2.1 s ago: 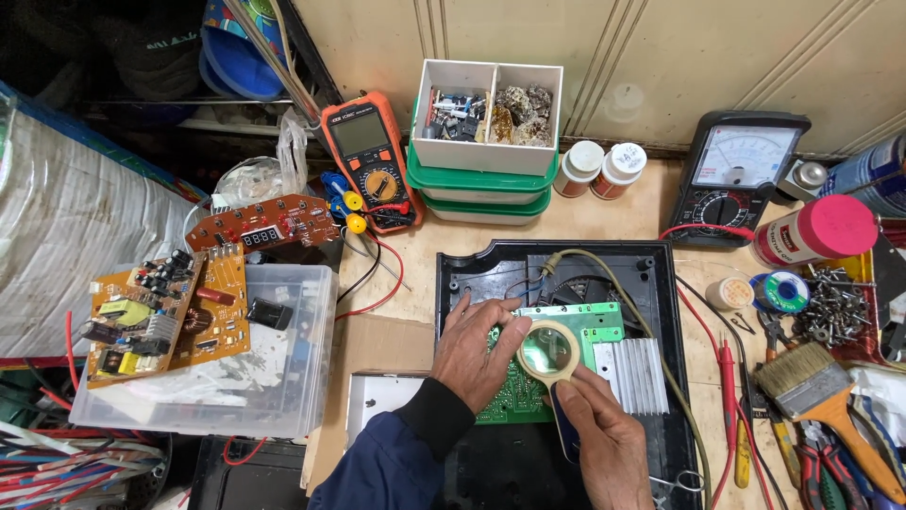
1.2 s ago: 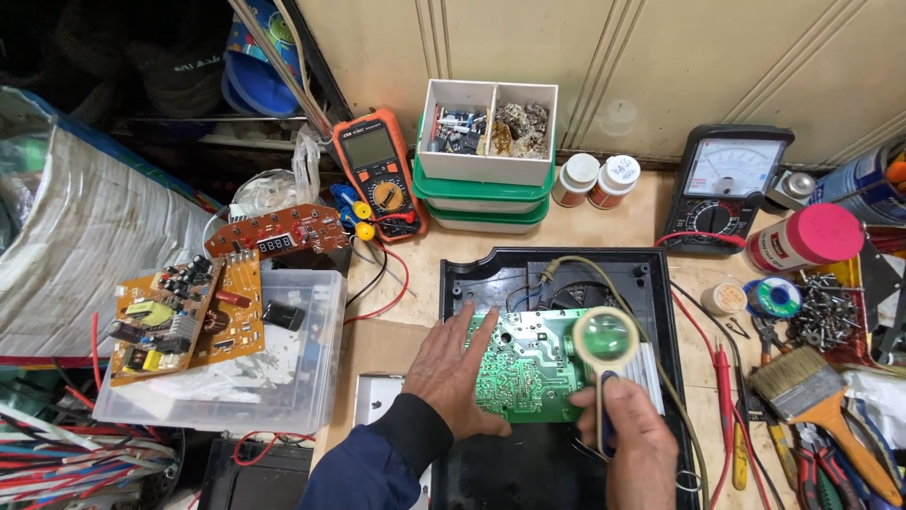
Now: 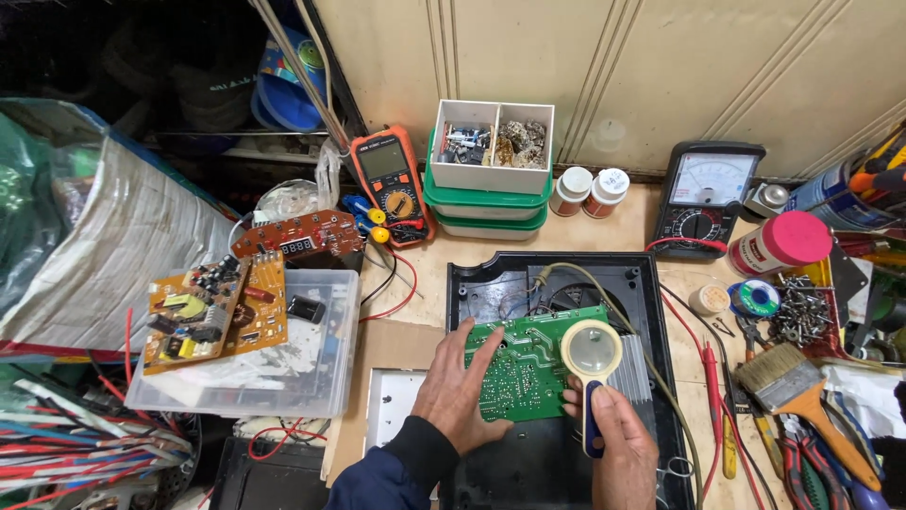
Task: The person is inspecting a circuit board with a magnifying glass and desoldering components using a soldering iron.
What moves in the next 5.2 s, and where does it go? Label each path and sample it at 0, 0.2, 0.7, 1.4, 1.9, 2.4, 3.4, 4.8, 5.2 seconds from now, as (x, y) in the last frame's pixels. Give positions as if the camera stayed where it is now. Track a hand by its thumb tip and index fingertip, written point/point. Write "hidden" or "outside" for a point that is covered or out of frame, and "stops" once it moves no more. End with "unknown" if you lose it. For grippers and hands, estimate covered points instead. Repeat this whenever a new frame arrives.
magnifying glass with cream rim and blue handle: (592, 375) (591, 378) (543, 383) stops
right hand: (602, 396)/(579, 383) (601, 399)/(580, 385) (555, 404)/(545, 392) (554, 407)/(543, 397) (551, 398)/(543, 386) (548, 399)/(539, 388) (550, 406)/(541, 390) stops

